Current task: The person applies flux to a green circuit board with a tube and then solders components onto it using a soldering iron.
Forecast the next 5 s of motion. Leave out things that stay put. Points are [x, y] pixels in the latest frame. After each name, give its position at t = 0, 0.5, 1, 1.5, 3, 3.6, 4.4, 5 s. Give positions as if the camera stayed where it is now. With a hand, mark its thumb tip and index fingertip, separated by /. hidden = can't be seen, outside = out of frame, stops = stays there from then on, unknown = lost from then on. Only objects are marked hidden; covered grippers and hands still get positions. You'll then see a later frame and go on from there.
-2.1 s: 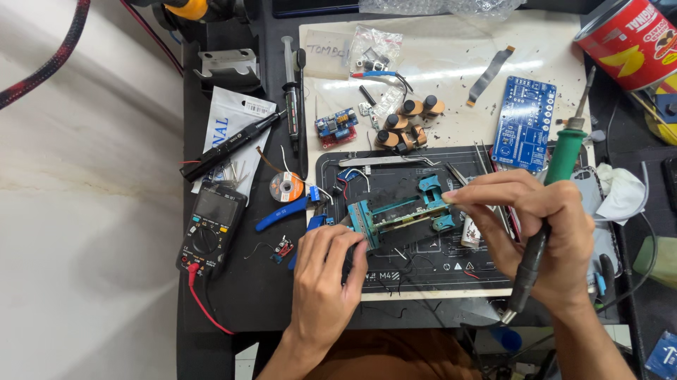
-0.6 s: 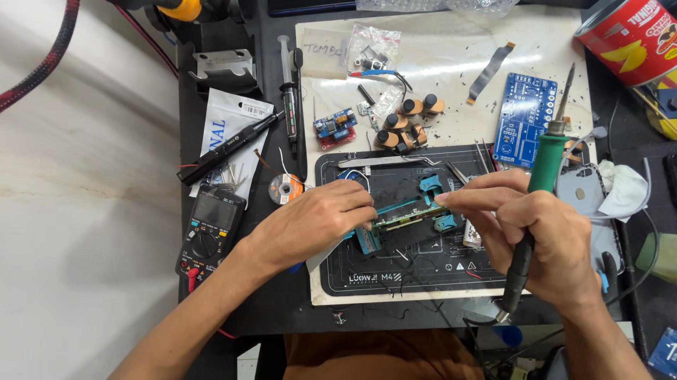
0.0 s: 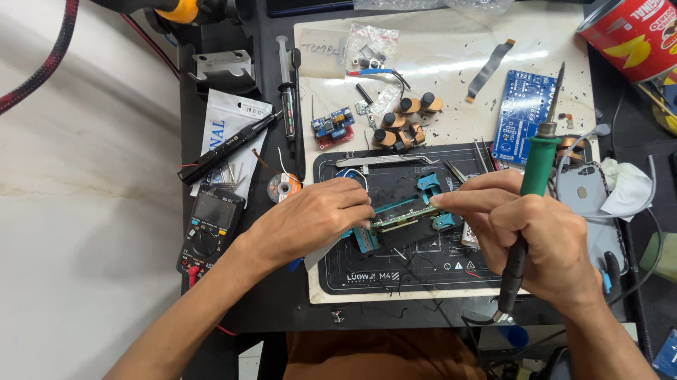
left hand: [361, 228]/[365, 217] [362, 230]/[364, 217] [361, 227]/[361, 218] [357, 225]/[362, 218] [431, 226]/[437, 187] [424, 220]/[437, 198] [424, 226]/[430, 203] [423, 222]/[431, 199]
right hand: [461, 209]/[500, 223] [461, 211]/[501, 226] [459, 209]/[505, 222] [455, 221]/[494, 228] [462, 215]/[501, 214] [437, 215]/[468, 199] [431, 226]/[456, 195] [433, 221]/[458, 194]

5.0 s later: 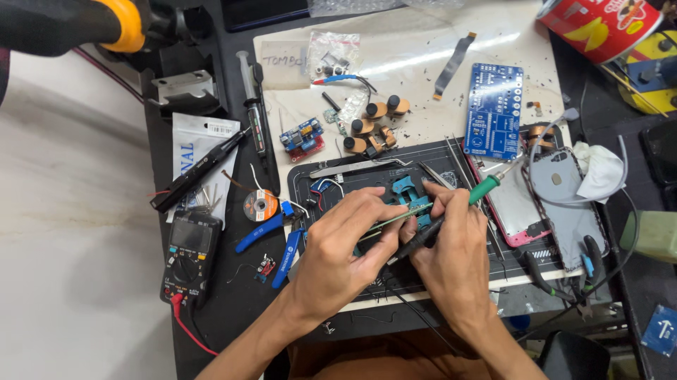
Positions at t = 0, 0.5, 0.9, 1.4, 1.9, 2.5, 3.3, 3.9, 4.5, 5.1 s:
left hand: [394, 231]/[399, 208] [395, 238]/[400, 212] [395, 235]/[401, 212] [395, 232]/[401, 213] [397, 228]/[399, 211] [392, 225]/[398, 205] [408, 239]/[403, 209] [385, 263]/[372, 216] [373, 252]/[372, 224] [374, 257]/[366, 217]
right hand: [412, 224]/[434, 194] [417, 222]/[417, 201] [420, 224]/[439, 210] [419, 230]/[423, 206] [424, 225]/[420, 199] [419, 222]/[420, 197] [436, 215]/[440, 198] [458, 206]/[489, 220] [458, 206]/[490, 220] [441, 217]/[476, 223]

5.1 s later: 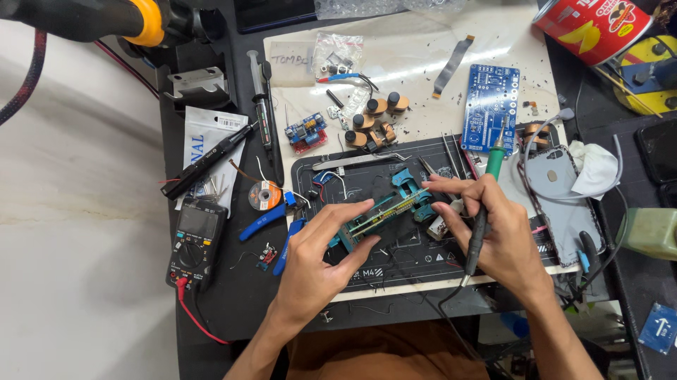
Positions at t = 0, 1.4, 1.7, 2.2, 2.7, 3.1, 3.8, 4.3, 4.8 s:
left hand: [375, 243]/[369, 203] [337, 248]/[330, 221] [333, 253]/[326, 232] [335, 253]/[327, 234] [337, 252]/[330, 231] [349, 260]/[338, 228] [382, 275]/[354, 193] [370, 257]/[349, 201] [353, 252]/[354, 185]
right hand: [440, 208]/[473, 213] [488, 205]/[510, 228] [488, 206]/[512, 228] [488, 206]/[512, 230] [483, 208]/[509, 232] [497, 221]/[512, 236] [478, 228]/[503, 247] [503, 251]/[497, 235] [534, 211]/[557, 209]

